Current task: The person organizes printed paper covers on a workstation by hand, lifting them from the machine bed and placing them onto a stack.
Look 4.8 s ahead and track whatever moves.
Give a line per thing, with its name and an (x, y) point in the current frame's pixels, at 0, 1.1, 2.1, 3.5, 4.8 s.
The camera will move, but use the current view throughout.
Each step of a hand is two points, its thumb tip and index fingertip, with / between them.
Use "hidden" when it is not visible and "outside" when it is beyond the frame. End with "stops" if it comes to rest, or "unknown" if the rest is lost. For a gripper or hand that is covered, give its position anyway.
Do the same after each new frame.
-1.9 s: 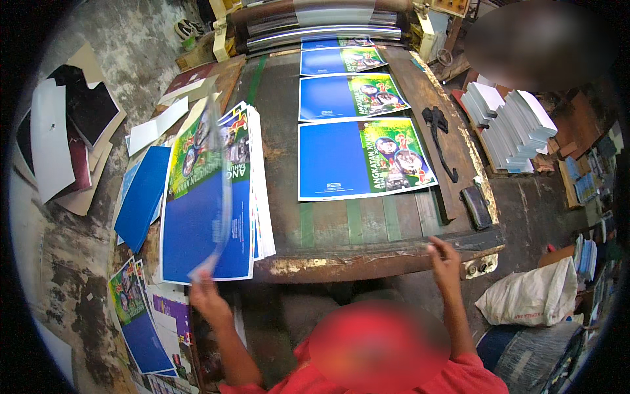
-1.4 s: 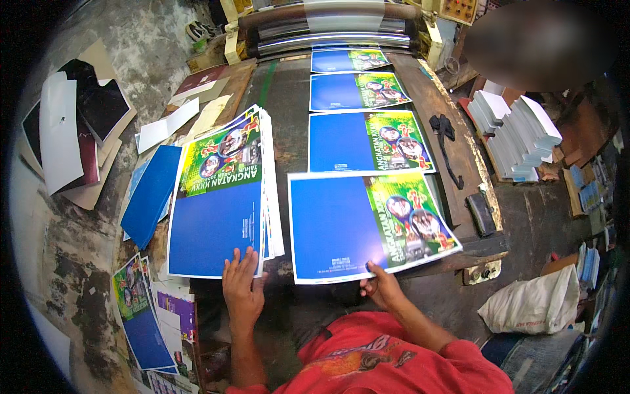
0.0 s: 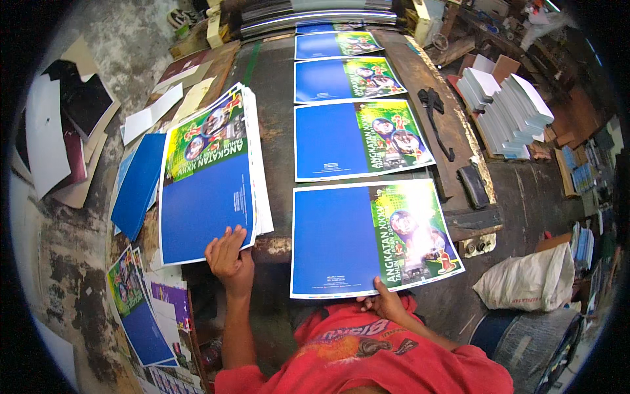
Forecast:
blue and green printed cover: (372, 238) (349, 57) stops
blue and green printed cover: (205, 182) (347, 233) (376, 245) (366, 88) (366, 88)
blue and green printed cover: hidden (208, 190) (208, 190) (208, 190) (379, 214)
left hand: (246, 241)/(242, 230) (318, 317)/(317, 299) (287, 262)/(251, 224) (270, 293)/(264, 282) outside/(386, 383)
right hand: (378, 276)/(365, 282) (389, 254)/(377, 251) (377, 282)/(360, 286) (375, 314)/(381, 308) (383, 260)/(365, 266)

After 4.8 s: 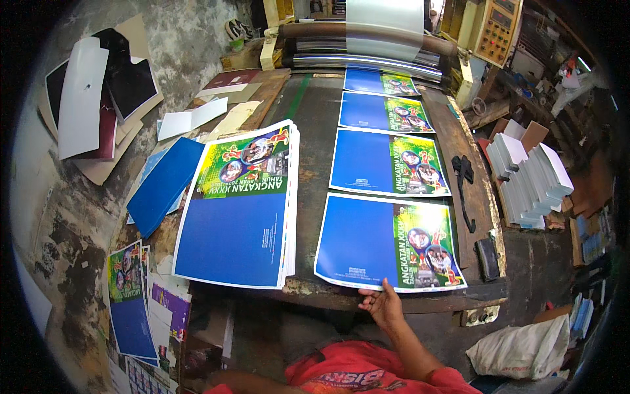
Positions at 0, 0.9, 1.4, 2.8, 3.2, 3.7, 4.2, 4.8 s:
blue and green printed cover: (389, 241) (400, 131) stops
blue and green printed cover: (236, 204) (224, 201) (366, 242) (404, 203) stops
blue and green printed cover: hidden (264, 215) (264, 215) (355, 225) (392, 275) (395, 269) (401, 245) (394, 223)
blue and green printed cover: hidden hidden hidden (294, 226) (294, 226) (294, 226) (294, 226) (282, 235)
left hand: outside/(391, 386) (205, 275)/(219, 264) (293, 313)/(290, 288) (298, 311)/(304, 299) (272, 288)/(265, 264) (279, 301)/(272, 286) (285, 297)/(278, 286) (269, 295)/(266, 286)
right hand: (387, 280)/(367, 285) (393, 263)/(383, 256) (378, 286)/(368, 290) (371, 282)/(357, 270) (362, 313)/(348, 320) (388, 306)/(370, 307) (365, 290)/(368, 274) (406, 220)/(417, 209)

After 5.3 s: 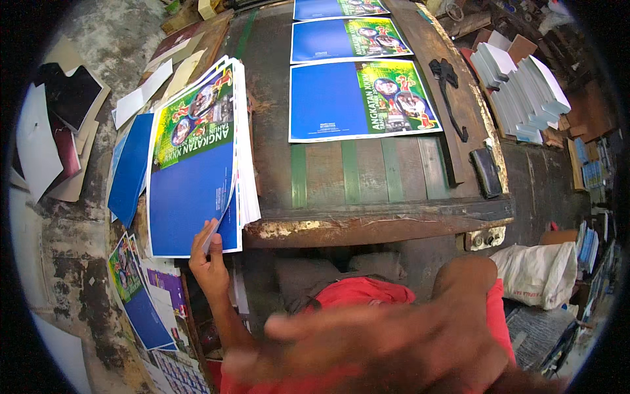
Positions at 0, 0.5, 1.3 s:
blue and green printed cover: (192, 163) (288, 152) (356, 134)
blue and green printed cover: hidden (174, 167) (186, 168)
left hand: (216, 235)/(212, 225) (289, 269)/(291, 249) (244, 248)/(238, 233)
right hand: outside (346, 217)/(336, 214) (375, 175)/(360, 180)

